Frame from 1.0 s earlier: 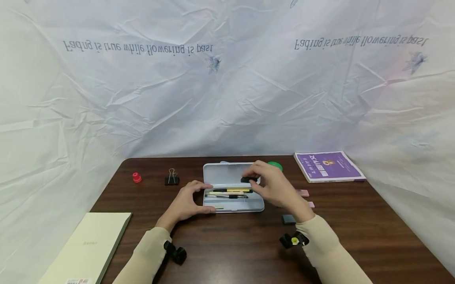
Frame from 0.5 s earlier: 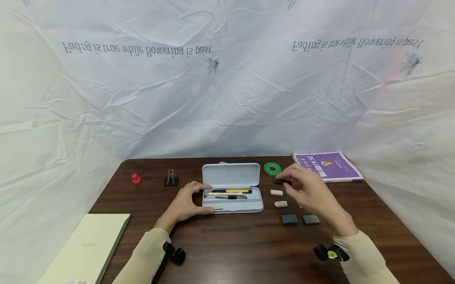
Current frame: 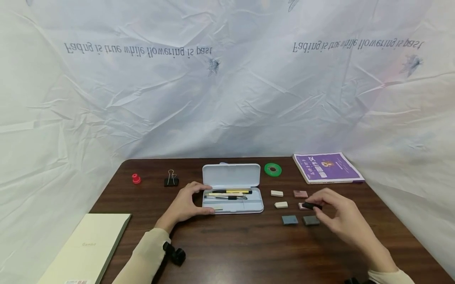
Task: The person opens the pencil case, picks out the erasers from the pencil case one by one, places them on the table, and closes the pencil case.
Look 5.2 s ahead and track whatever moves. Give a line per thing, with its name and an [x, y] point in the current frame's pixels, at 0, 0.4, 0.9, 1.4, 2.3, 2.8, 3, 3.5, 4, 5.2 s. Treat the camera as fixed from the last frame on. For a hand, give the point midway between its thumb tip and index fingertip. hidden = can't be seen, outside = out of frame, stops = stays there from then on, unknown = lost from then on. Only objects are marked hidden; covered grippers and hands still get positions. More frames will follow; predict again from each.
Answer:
black eraser: [311, 206] [320, 224] [317, 236] stops
gray-white eraser: [218, 207] [218, 207] [218, 207] [218, 207] [218, 207] [218, 207] [218, 207] [218, 207] hidden [243, 185]
right hand: [313, 209] [320, 229] [319, 242] [324, 227] [263, 184] [232, 178] [224, 183] [216, 204] [214, 209] [245, 187]

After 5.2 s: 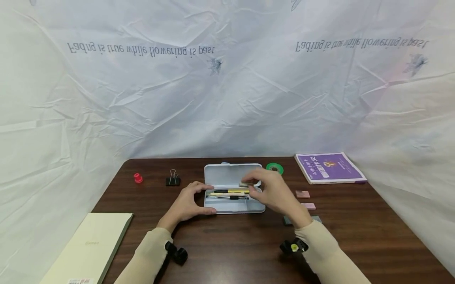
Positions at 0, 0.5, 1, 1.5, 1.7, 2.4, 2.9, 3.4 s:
gray-white eraser: [245, 185] [284, 201] [296, 228] [298, 238] stops
left hand: [216, 201] [216, 202] [216, 201] [216, 201] [216, 201] [216, 202] [216, 201] [209, 193]
right hand: [247, 187] [288, 204] [301, 233] [300, 244] [299, 246] [293, 210] [266, 192] [260, 188]

